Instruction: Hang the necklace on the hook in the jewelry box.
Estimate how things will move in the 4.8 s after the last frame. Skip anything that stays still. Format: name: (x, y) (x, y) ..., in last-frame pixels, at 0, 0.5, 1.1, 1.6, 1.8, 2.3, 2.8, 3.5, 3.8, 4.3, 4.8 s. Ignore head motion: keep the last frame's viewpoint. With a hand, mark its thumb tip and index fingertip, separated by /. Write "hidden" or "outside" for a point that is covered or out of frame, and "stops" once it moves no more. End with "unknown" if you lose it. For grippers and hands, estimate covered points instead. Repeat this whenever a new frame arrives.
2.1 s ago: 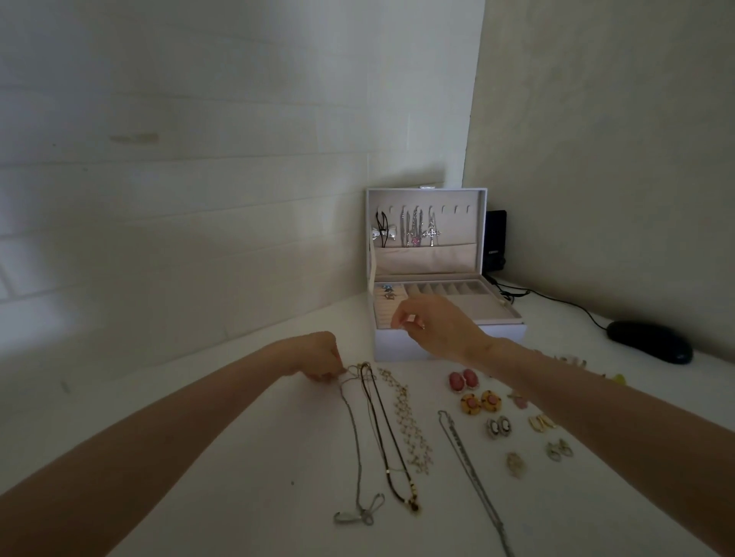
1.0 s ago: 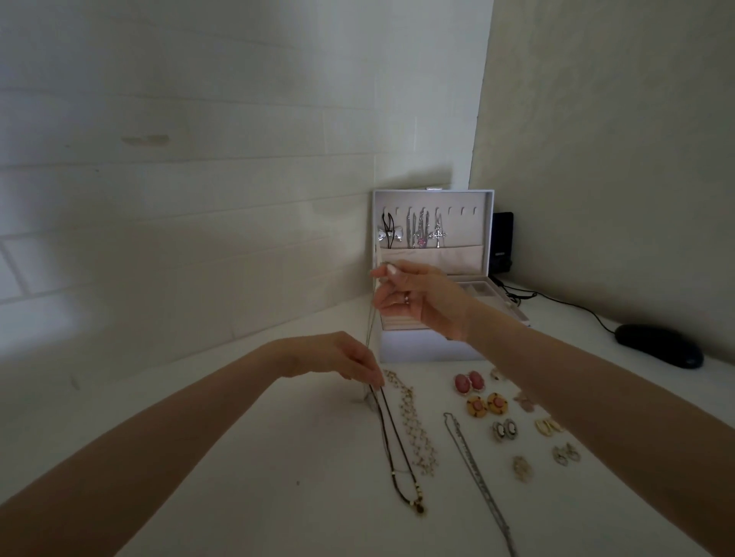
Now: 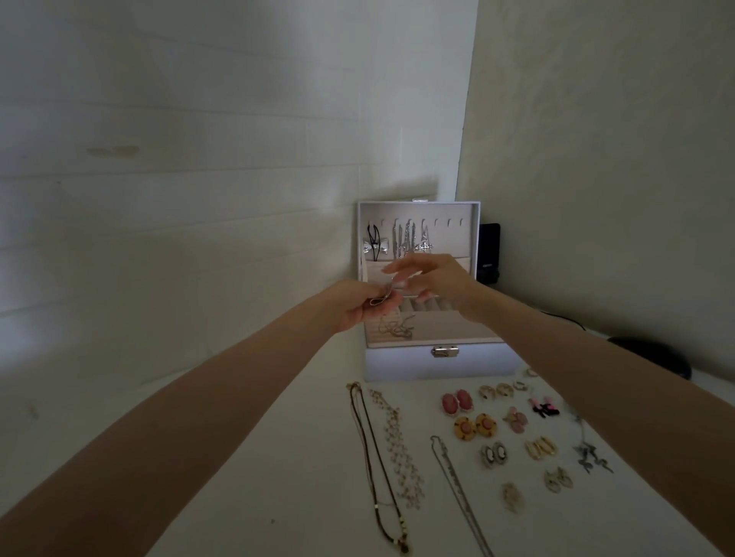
silver chain necklace with bow pendant: (385, 303) (401, 293) (421, 287) (424, 291) (424, 289) (423, 279) (434, 269) (437, 263) (435, 267) (434, 259) (442, 259)
left hand: (390, 293)/(398, 295) (404, 279)/(417, 294) (434, 278)/(432, 278) (426, 274)/(425, 277) (423, 271)/(421, 273) (428, 253)/(428, 254) (436, 243)/(431, 245) (431, 223)/(437, 233) (431, 223)/(433, 232) (426, 238)/(432, 251) (432, 243)/(432, 258)
right hand: (405, 289)/(389, 274) (415, 286)/(420, 280) (436, 271)/(438, 270) (436, 275)/(436, 268) (440, 272)/(442, 266) (438, 268)/(430, 249) (433, 254)/(433, 251) (442, 224)/(441, 226) (442, 229)/(443, 230) (440, 243)/(432, 250) (445, 266)/(444, 267)

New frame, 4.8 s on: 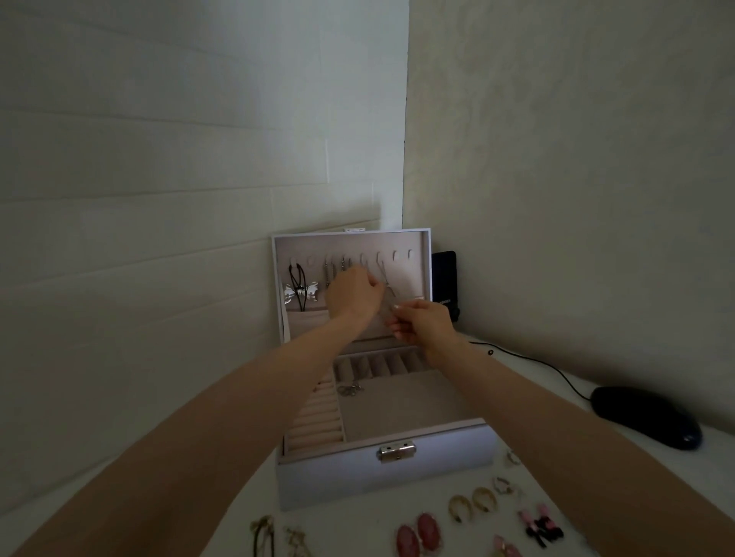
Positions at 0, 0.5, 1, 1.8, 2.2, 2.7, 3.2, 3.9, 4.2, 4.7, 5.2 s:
silver chain necklace with bow pendant: (389, 301) (388, 304) (386, 314) (379, 290) (381, 292) (381, 288) (383, 288) (382, 289) (385, 291) stops
left hand: (376, 281)/(377, 300) (374, 276)/(372, 282) (367, 325)/(384, 307) (379, 296)/(385, 303) (382, 313)/(388, 321) (378, 316)/(380, 323) (380, 314)/(382, 325) (386, 319)/(385, 329) (383, 300)/(378, 293) (380, 289)/(382, 288) (376, 290)/(379, 296)
right hand: (394, 311)/(393, 311) (403, 326)/(395, 330) (397, 339)/(396, 343) (395, 293)/(390, 284) (387, 291)/(389, 290) (393, 282)/(394, 277) (397, 276)/(396, 269) (391, 285)/(393, 279) (398, 295)/(394, 286) (398, 300)/(394, 293) (399, 298)/(394, 293)

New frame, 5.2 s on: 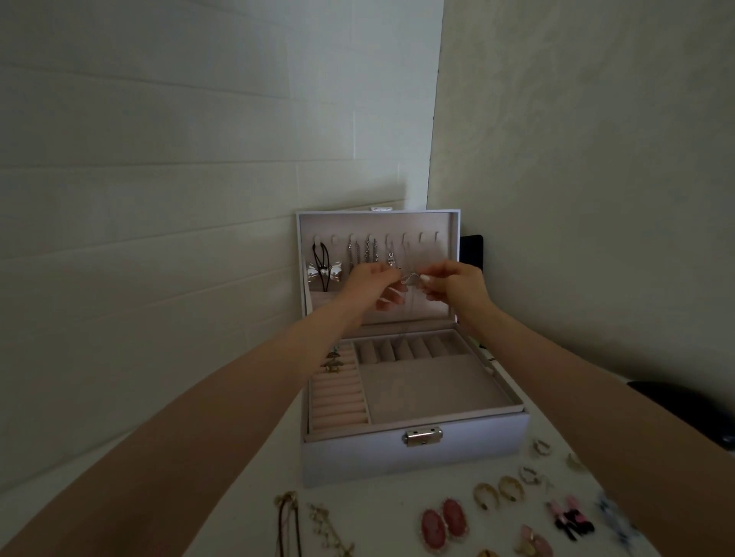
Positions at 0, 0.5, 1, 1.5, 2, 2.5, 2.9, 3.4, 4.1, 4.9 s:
silver chain necklace with bow pendant: (410, 279) (407, 274) (405, 256) (399, 288) (391, 298) (391, 299) (396, 295) (396, 296) (405, 290) (400, 264)
left hand: (401, 273)/(404, 279) (402, 268)/(409, 269) (410, 268)/(412, 264) (394, 288)/(401, 285) (388, 290)/(393, 284) (394, 289)/(396, 287) (392, 304)/(387, 297) (387, 299)/(391, 295) (402, 295)/(401, 300) (399, 266)/(396, 267)
right hand: (424, 282)/(420, 276) (405, 256)/(415, 269) (413, 226)/(410, 226) (403, 284)/(398, 276) (397, 293)/(402, 292) (403, 286)/(414, 293) (395, 286)/(397, 285) (403, 286)/(405, 282) (407, 283)/(407, 285) (415, 240)/(420, 246)

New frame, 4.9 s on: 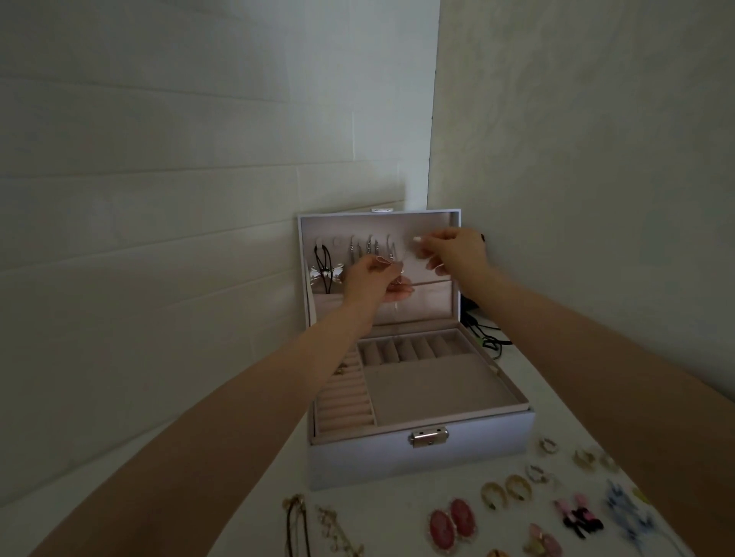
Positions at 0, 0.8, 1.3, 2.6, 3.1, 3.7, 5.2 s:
silver chain necklace with bow pendant: (402, 264) (408, 269) (416, 283) (407, 270) (407, 275) (408, 262) (409, 279)
black cord necklace with gold pendant: (296, 528) (296, 528) (296, 528) (296, 528) (296, 528) (296, 528) outside
left hand: (401, 267)/(398, 268) (424, 292)/(423, 292) (421, 323)/(422, 333) (403, 269)/(406, 266) (394, 298)/(398, 299) (396, 301)/(398, 297) (295, 476)/(286, 481)
right hand: (416, 240)/(421, 246) (424, 230)/(431, 246) (420, 306)/(427, 309) (409, 282)/(411, 281) (408, 271)/(411, 265) (423, 299)/(407, 288) (361, 407)/(338, 422)

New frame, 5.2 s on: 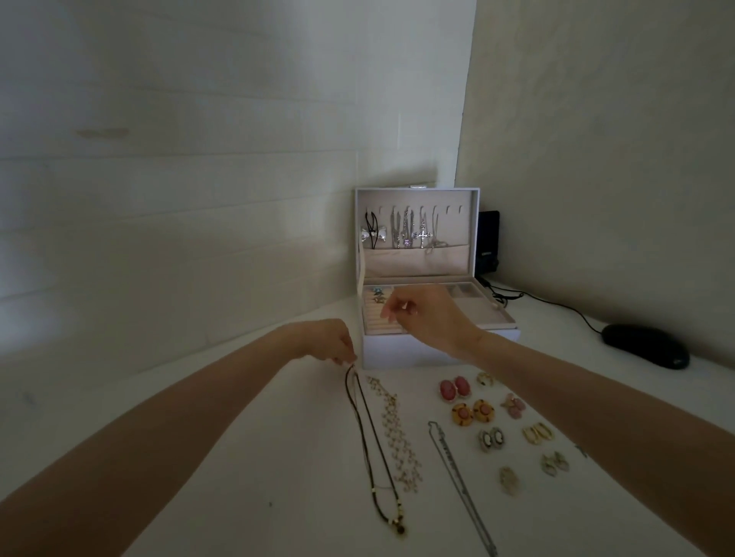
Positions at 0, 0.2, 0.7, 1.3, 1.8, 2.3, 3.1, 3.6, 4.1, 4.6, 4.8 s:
black cord necklace with gold pendant: (372, 450) (379, 435) (381, 394) (392, 353) (419, 298) (437, 258) (440, 246) (446, 240) (441, 255) (450, 235) (454, 236)
left hand: (352, 359)/(345, 363) (365, 329)/(363, 328) (389, 292)/(382, 286) (408, 285)/(401, 280) (412, 230)/(409, 237) (442, 262)/(438, 267) (446, 251)/(450, 261) (434, 220)/(436, 221) (454, 223)/(447, 221) (437, 203)/(434, 208) (436, 204)/(436, 206)
right hand: (399, 313)/(384, 319) (375, 326)/(367, 310) (380, 304)/(379, 304) (409, 283)/(402, 273) (413, 243)/(407, 241) (451, 203)/(443, 206) (447, 199)/(445, 200) (470, 252)/(470, 249) (441, 240)/(440, 220) (458, 208)/(459, 206) (462, 205)/(459, 205)

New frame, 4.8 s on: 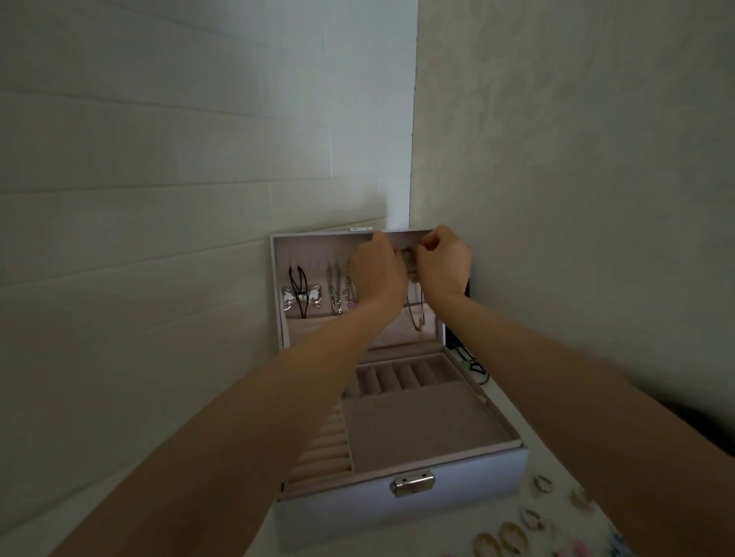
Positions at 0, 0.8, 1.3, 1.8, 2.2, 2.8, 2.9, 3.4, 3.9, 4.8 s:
black cord necklace with gold pendant: (415, 292) (403, 286) (409, 293) (413, 281) (404, 280) (403, 287) (401, 287) (408, 303) stops
gold necklace with pale beads: outside outside outside outside outside outside outside outside outside (368, 430)
left hand: (388, 249)/(388, 251) (413, 324)/(417, 318) (395, 325)/(400, 329) (393, 328)/(394, 296) (403, 336)/(406, 302) (397, 341)/(393, 326) (395, 337)/(394, 319) (358, 410)/(356, 425) outside/(319, 550) (363, 416)/(357, 441)
right hand: (422, 249)/(419, 250) (401, 302)/(398, 307) (410, 322)/(415, 321) (412, 296)/(420, 298) (404, 313)/(402, 320) (418, 306)/(414, 302) (419, 314)/(410, 308) (357, 400)/(355, 405) (352, 499)/(353, 516) (372, 390)/(374, 398)

